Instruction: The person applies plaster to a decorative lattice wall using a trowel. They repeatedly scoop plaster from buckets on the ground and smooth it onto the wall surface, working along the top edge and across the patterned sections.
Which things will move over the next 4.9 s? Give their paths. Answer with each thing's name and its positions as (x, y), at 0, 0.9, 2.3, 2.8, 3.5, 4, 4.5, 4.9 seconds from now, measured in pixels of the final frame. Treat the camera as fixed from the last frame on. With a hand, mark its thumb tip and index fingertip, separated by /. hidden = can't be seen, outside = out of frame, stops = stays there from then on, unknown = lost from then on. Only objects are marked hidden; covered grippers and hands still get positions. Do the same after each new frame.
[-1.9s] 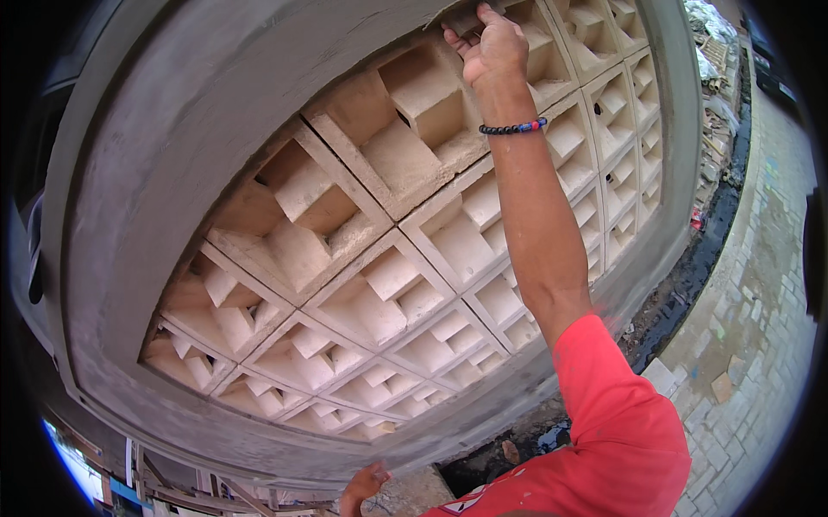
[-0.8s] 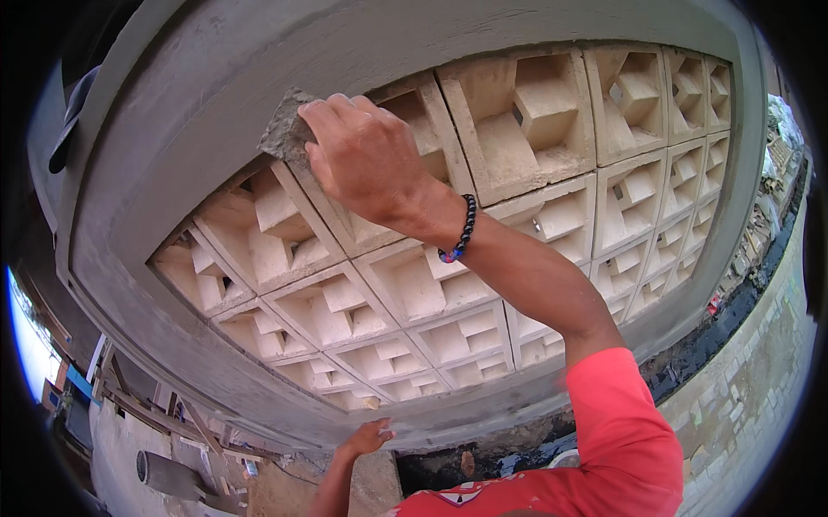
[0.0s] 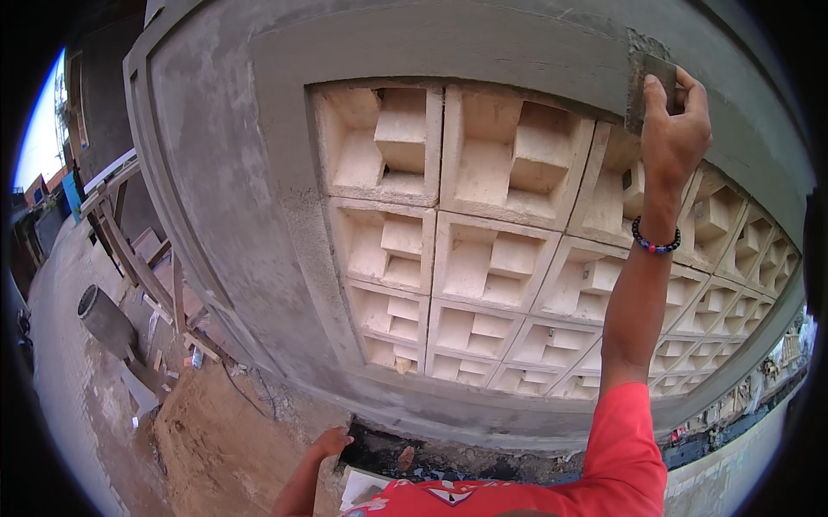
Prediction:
small rectangular plastering trowel: (649, 88) (590, 65) (598, 79) (774, 202) (798, 227) (672, 191) (508, 441) (425, 481)
left hand: (353, 443)/(348, 435) (328, 486)/(325, 487) (385, 389)/(386, 387) (419, 280)/(419, 264) (459, 375)/(456, 367) (344, 456)/(341, 452) outside outside
right hand: (649, 82)/(664, 77) (590, 57)/(623, 56) (613, 89)/(630, 79) (776, 195)/(784, 200) (800, 224)/(804, 228) (684, 212)/(695, 184) (505, 443)/(502, 433) (429, 473)/(424, 473)

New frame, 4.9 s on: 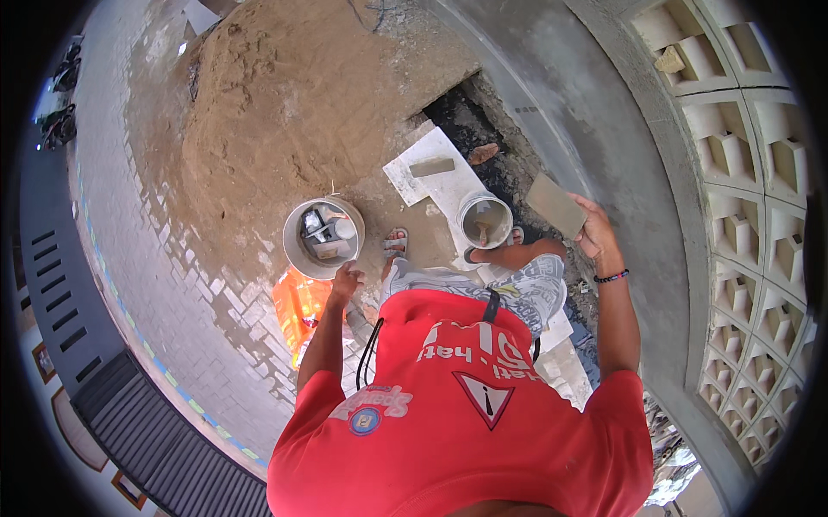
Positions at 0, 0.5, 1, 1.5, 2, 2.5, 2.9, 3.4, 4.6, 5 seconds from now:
small rectangular plastering trowel: (556, 207) (584, 310) (480, 402) (505, 413) (482, 436) (508, 416) (485, 431) (488, 419) (488, 411) (479, 415)
wooden-handled masonry trowel: hidden (539, 309) (539, 309) (539, 309) (522, 295) (528, 315) stops
yellow paintbrush: (483, 233) (483, 233) (483, 233) (483, 233) (483, 233) (483, 233) (476, 214) (532, 299) (479, 217) (472, 205)
left hand: (354, 270)/(351, 257) (305, 258)/(307, 254) (384, 243)/(387, 236) (521, 321)/(517, 314) (526, 312)/(515, 296) (502, 264)/(504, 251) (467, 222)/(464, 215) (501, 305)/(515, 293) (464, 231)/(466, 220) (461, 219)/(460, 210)
right hand: (572, 202)/(562, 195) (588, 321)/(592, 309) (480, 404)/(485, 400) (507, 418)/(508, 412) (486, 438)/(487, 433) (513, 422)/(515, 415) (489, 436)/(491, 431) (491, 425)/(494, 419) (491, 416)/(493, 410) (482, 420)/(485, 414)

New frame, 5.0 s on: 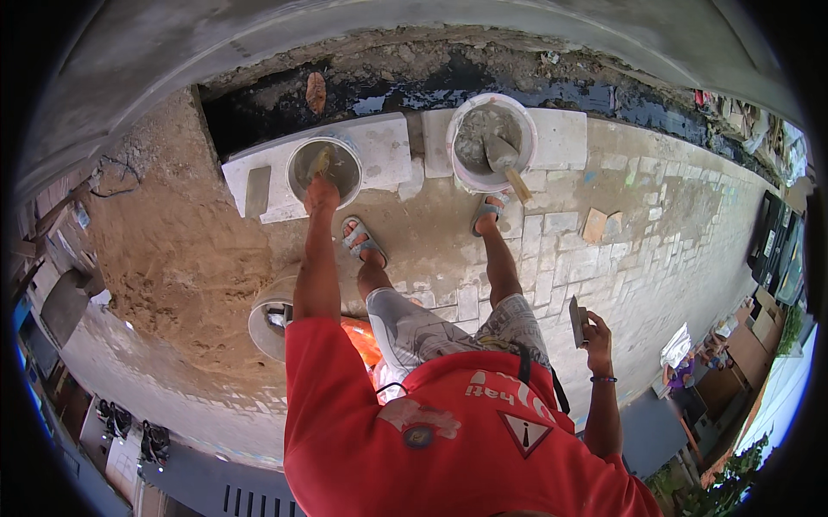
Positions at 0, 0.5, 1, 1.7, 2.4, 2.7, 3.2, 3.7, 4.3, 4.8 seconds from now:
small rectangular plastering trowel: (577, 322) (590, 310) (567, 285) (559, 272) (581, 283) (580, 289) (584, 241) (479, 146) (469, 148) (465, 151)
wooden-handled masonry trowel: (510, 169) (510, 169) (510, 169) (506, 161) (481, 153) (490, 153) (498, 155) (504, 194) stops
yellow paintbrush: (321, 164) (478, 160) (361, 161) (330, 178) stops
left hand: (328, 187)/(322, 179) (455, 199)/(459, 175) (376, 204)/(363, 184) (520, 186)/(500, 168) (497, 165)/(475, 156) (500, 166)/(480, 160) (506, 189)/(485, 171) (443, 169)/(433, 146) stops
right hand: (584, 325)/(584, 313) (596, 313)/(596, 300) (572, 291)/(570, 276) (567, 277)/(563, 265) (588, 288)/(583, 277) (587, 292)/(582, 281) (590, 246)/(587, 232) (487, 147)/(486, 138) (477, 150)/(475, 139) (475, 149)/(467, 142)

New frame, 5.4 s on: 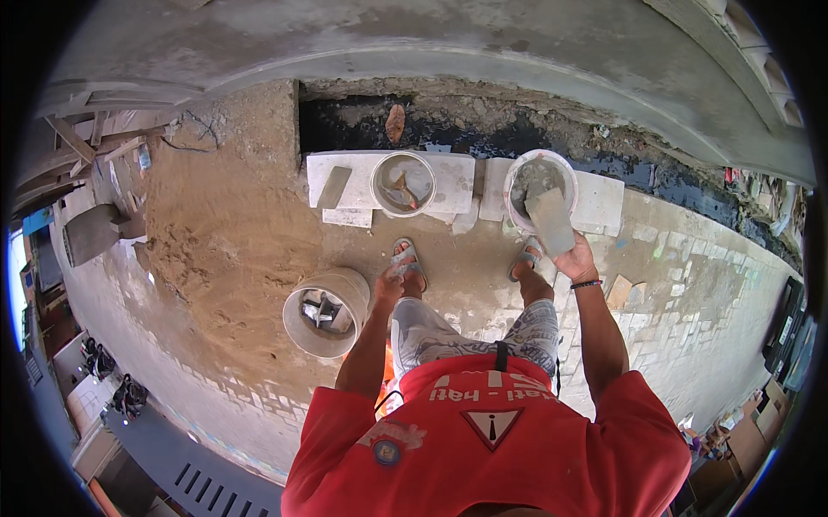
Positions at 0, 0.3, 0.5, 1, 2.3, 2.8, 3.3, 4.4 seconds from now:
small rectangular plastering trowel: (551, 222) (535, 235) (538, 231) (553, 90) hidden hidden hidden hidden
left hand: (398, 280)/(397, 266) (333, 303)/(331, 292) (298, 262)/(298, 249) (233, 77)/(231, 53) unknown
right hand: (565, 228)/(549, 220) (550, 261)/(532, 242) (551, 264)/(534, 237) (573, 131)/(550, 94) unknown

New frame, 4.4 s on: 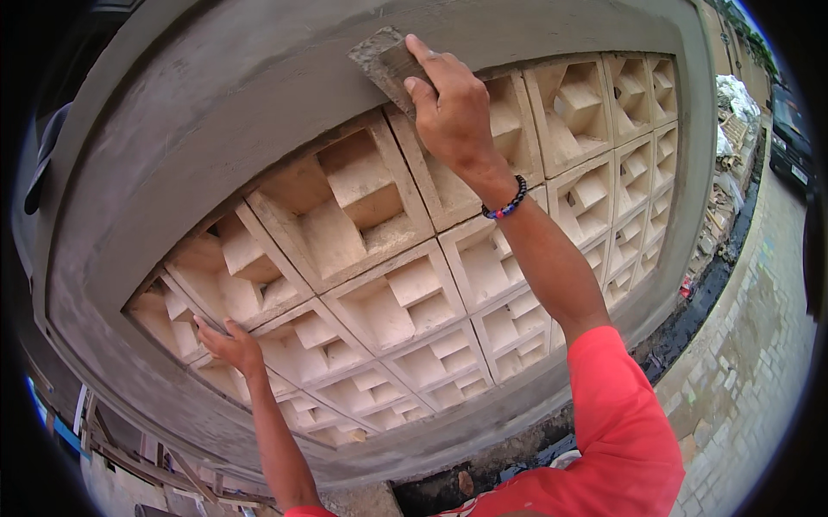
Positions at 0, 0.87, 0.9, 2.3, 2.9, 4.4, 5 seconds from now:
small rectangular plastering trowel: (391, 70) (236, 163) (237, 170) (333, 98) (168, 250) (360, 101) (398, 77)
left hand: (224, 320)/(194, 316) (232, 315)/(198, 310) (233, 313)/(200, 309) stops
right hand: (413, 83)/(413, 42) (273, 157)/(268, 112) (261, 170)/(253, 125) (336, 97)/(345, 59) (193, 244)/(182, 210) (361, 106)/(374, 69) (397, 86)/(418, 54)

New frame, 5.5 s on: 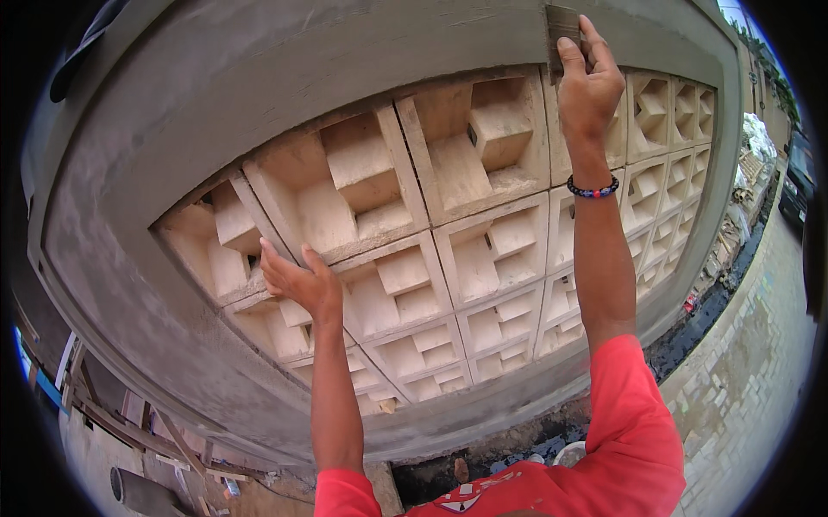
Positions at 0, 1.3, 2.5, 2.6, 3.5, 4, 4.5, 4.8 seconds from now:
small rectangular plastering trowel: (561, 39) (421, 44) (252, 164) (334, 105) (422, 31) (380, 49) (296, 110) (249, 132)
left hand: (306, 249)/(262, 240) (315, 245)/(269, 236) (322, 242)/(276, 233) (320, 242)/(274, 233) (333, 239)/(283, 229) (336, 237)/(285, 228) (325, 242)/(276, 235) (328, 238)/(280, 230)
right hand: (565, 39)/(577, 19) (428, 45)/(439, 10) (258, 167)/(265, 127) (351, 104)/(345, 77) (427, 27)/(452, 1) (381, 48)/(404, 13) (310, 113)/(314, 71) (268, 149)/(260, 109)

